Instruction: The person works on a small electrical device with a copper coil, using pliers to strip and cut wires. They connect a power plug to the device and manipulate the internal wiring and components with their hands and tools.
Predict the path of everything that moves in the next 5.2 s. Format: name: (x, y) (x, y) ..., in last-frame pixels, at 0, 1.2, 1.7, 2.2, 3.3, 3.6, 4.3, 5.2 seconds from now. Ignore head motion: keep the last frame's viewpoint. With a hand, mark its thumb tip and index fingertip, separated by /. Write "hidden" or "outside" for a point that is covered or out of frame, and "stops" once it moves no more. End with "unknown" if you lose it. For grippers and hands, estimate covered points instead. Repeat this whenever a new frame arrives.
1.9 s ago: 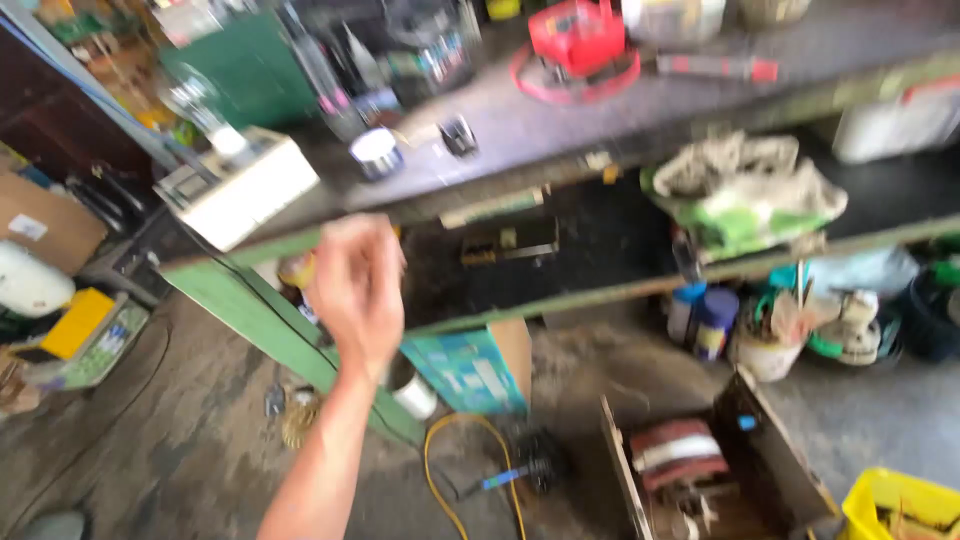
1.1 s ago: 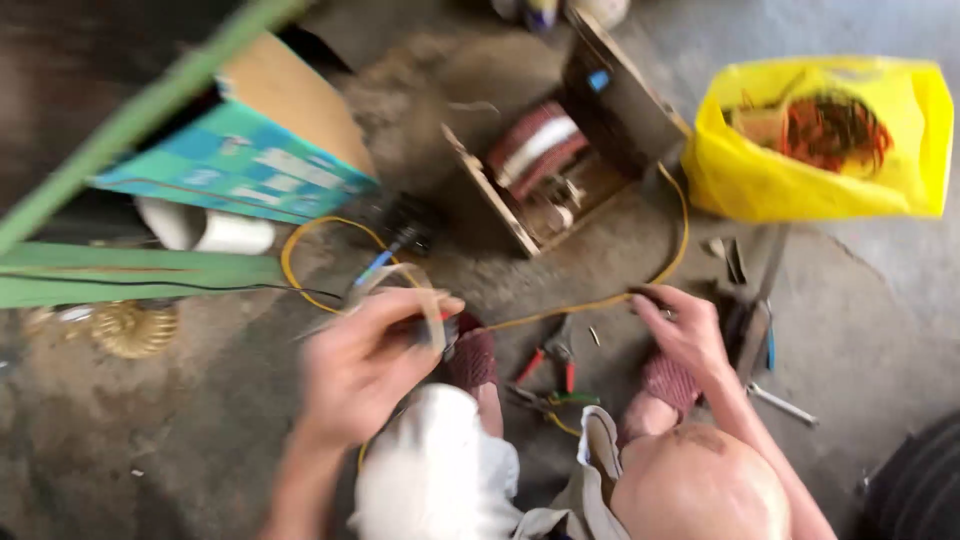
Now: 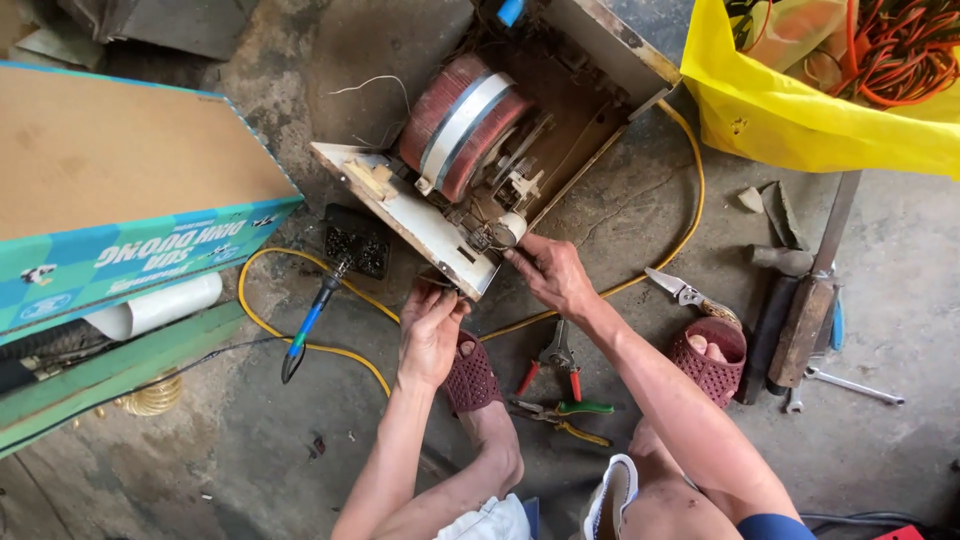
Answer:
red and black rocker switch with wires: hidden (429, 368) (451, 342) (450, 301) (425, 295) (435, 290) (363, 305) (418, 369)
left hand: (452, 293)/(441, 277) (441, 376)/(425, 351) (451, 351)/(442, 338) (450, 316)/(432, 293) (413, 322)/(390, 297) (418, 317)/(397, 289) (378, 316)/(356, 298) (401, 389)/(380, 375)
right hand: (507, 254)/(518, 263) (456, 389)/(444, 347) (523, 346)/(518, 345) (507, 338)/(505, 324) (478, 278)/(457, 288) (480, 285)/(469, 302) (481, 288)/(477, 283) (468, 288)/(453, 309)

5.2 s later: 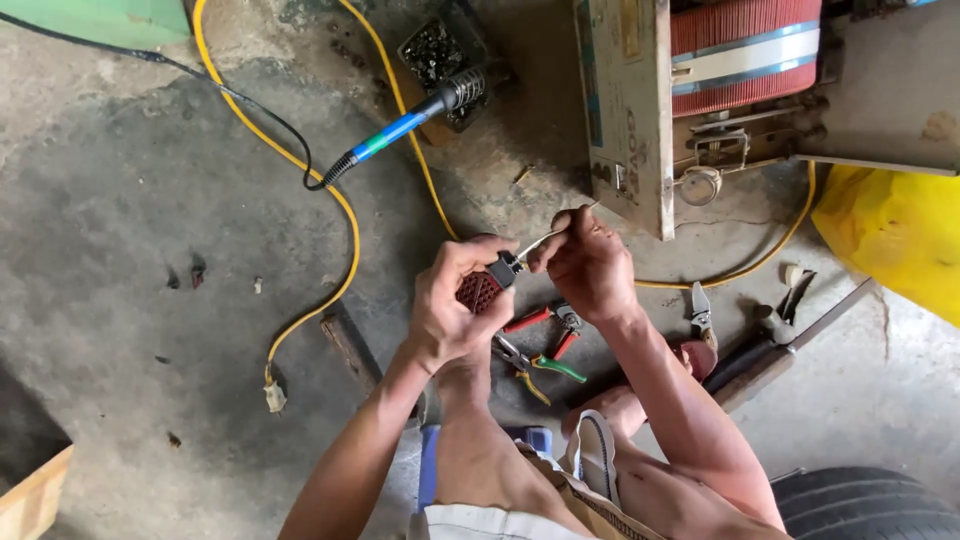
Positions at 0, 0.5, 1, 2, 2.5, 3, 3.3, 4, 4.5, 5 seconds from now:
open metal voltage stabilizer with copper coil: (750, 87) (750, 87) (750, 87) (750, 87) (750, 87) (750, 87) (787, 91) (772, 75) (775, 73) (766, 157)
red and black rocker switch with wires: (504, 268) (539, 272) (538, 248) (589, 196) (589, 187) (609, 180) (620, 177) hidden hidden hidden
left hand: (512, 286)/(499, 257) (548, 288)/(543, 265) (558, 268)/(546, 235) (604, 216)/(585, 175) (579, 210)/(576, 172) (606, 205)/(593, 183) (617, 203)/(600, 200) (625, 186)/(621, 182) (681, 137)/(666, 143) (740, 242)/(712, 249)
right hand: (588, 213)/(555, 223) (580, 204)/(564, 221) (603, 208)/(580, 209) (651, 203)/(641, 214) (682, 207)/(675, 219) (671, 208)/(676, 207) (635, 231)/(651, 210) (606, 210)/(624, 223) (613, 201)/(636, 202) (683, 270)/(700, 265)

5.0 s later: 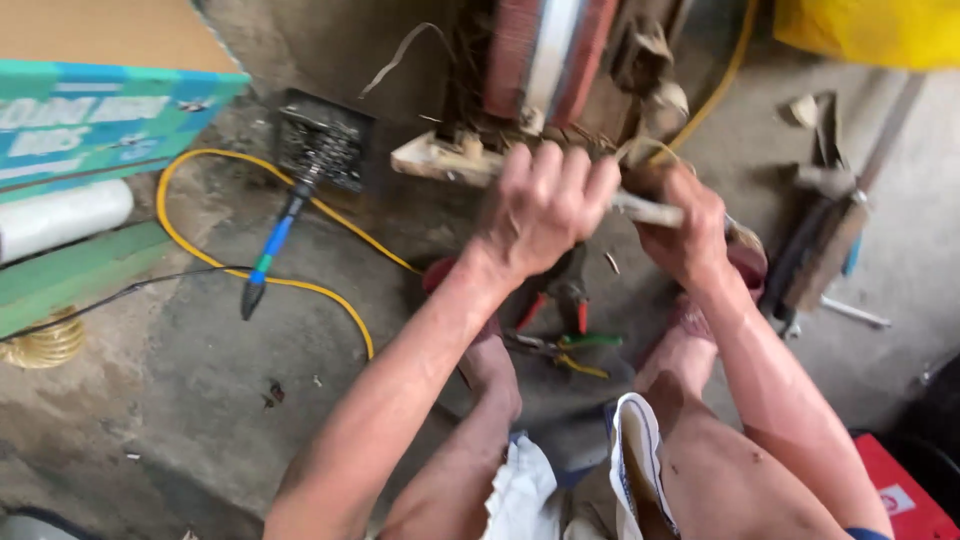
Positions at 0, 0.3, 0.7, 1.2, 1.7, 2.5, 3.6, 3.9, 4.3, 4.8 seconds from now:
open metal voltage stabilizer with copper coil: (570, 67) (578, 62) (603, 33) outside (683, 20) (672, 8) (690, 11) (685, 13) (669, 15) (658, 10)
red and black rocker switch with wires: hidden hidden hidden (663, 213) (704, 186) (711, 178) (731, 186) (721, 174) (711, 174) (708, 164)
left hand: (602, 166)/(584, 187) (592, 156)/(593, 175) (611, 192)/(584, 166) (638, 229)/(623, 163) (680, 189)/(641, 88) (697, 182)/(665, 59) (707, 173)/(689, 74) (703, 170)/(686, 73) (702, 167)/(682, 71) (704, 157)/(670, 62)
right hand: (625, 198)/(633, 187) (621, 197)/(634, 183) (621, 197)/(638, 177) (669, 217)/(702, 201) (700, 197)/(726, 171) (712, 176)/(726, 151) (742, 180)/(780, 165) (717, 183)/(766, 127) (713, 169)/(753, 124) (713, 161)/(748, 129)

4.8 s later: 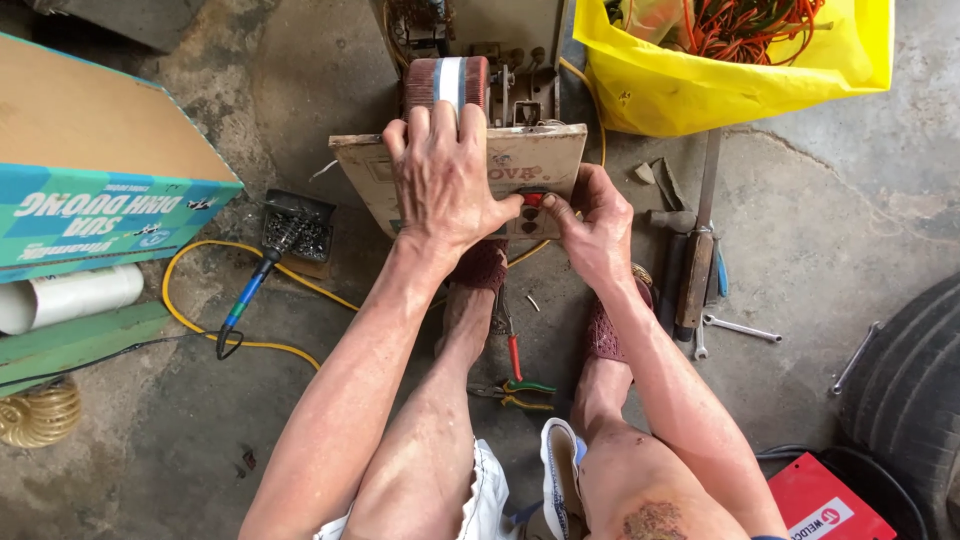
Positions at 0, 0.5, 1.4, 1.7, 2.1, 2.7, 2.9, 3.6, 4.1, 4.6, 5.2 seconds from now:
open metal voltage stabilizer with copper coil: (465, 110) (467, 110) (468, 111) (466, 93) (476, 42) (466, 47) (476, 51) (468, 49) (479, 48) (456, 81) (435, 145)
red and black rocker switch with wires: (533, 198) (535, 196) (529, 189) (530, 164) (548, 64) (550, 56) (552, 64) (546, 72) (553, 63) (503, 168) (418, 233)
left hand: (527, 193)/(478, 136) (530, 201)/(470, 136) (488, 126)/(489, 111) (491, 72)/(481, 86) (520, 84)/outside (550, 70)/(543, 51) (529, 75)/(515, 51) (419, 112)/(354, 95) (422, 107)/(357, 88) (393, 162)/(334, 119) (337, 169)/(313, 136)
right hand: (542, 198)/(557, 175) (547, 191)/(559, 180) (559, 207)/(556, 189) (556, 167)/(544, 171) (585, 64)/(577, 69) (581, 54)/(579, 59) (583, 54)/(582, 57) (546, 72)/(557, 111) (542, 69)/(569, 100) (525, 194)/(520, 202) (440, 277)/(429, 249)

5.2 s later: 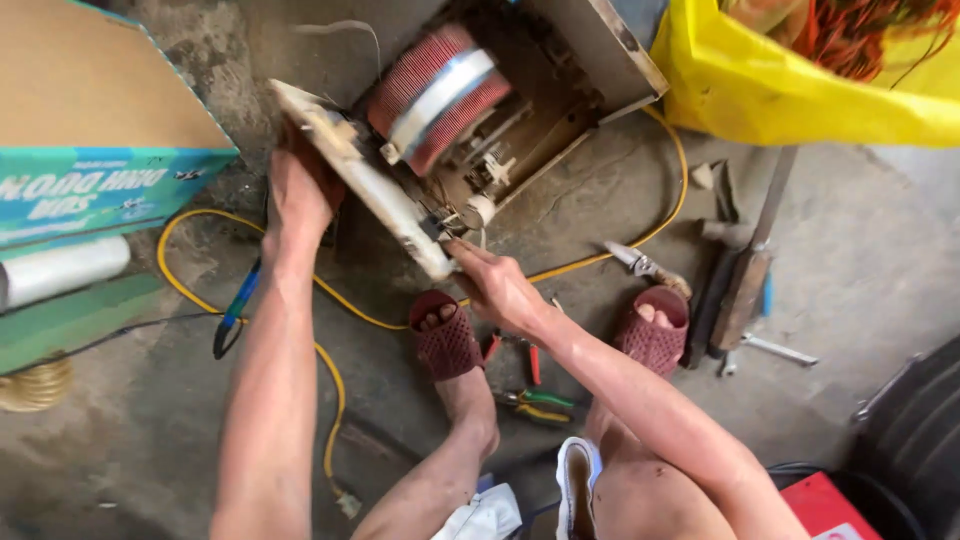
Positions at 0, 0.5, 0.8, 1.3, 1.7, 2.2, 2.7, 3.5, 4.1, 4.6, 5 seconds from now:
left hand: (344, 149)/(316, 107) (403, 245)/(381, 187) (401, 247)/(376, 190) (418, 236)/(435, 212) (427, 249)/(430, 240) (436, 238)/(435, 239) (427, 237)/(441, 223) stops
right hand: (458, 281)/(447, 250) (501, 257)/(497, 250) (462, 237)/(467, 239) (459, 237)/(460, 236) (461, 236)/(464, 236) (448, 237)/(457, 239) (451, 234)/(460, 239) (449, 240)/(460, 245) (447, 247)/(458, 252) (440, 240)/(454, 247) (448, 247)/(456, 249)

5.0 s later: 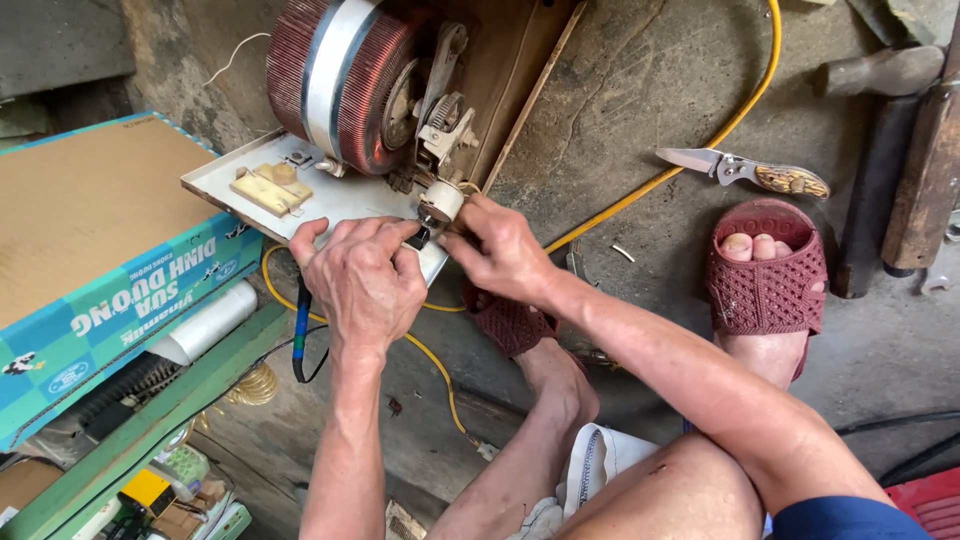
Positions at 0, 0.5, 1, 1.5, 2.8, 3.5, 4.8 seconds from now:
left hand: (398, 248)/(420, 229) (396, 250)/(420, 231) (399, 251)/(423, 232) (402, 249)/(428, 239) (404, 238)/(409, 229) (505, 217)/(521, 213) (498, 229)/(495, 210)
right hand: (447, 240)/(457, 239) (459, 232)/(457, 228) (450, 238)/(446, 238) (444, 231)/(456, 228) (521, 222)/(532, 225) (530, 240)/(532, 238) outside/(959, 233)

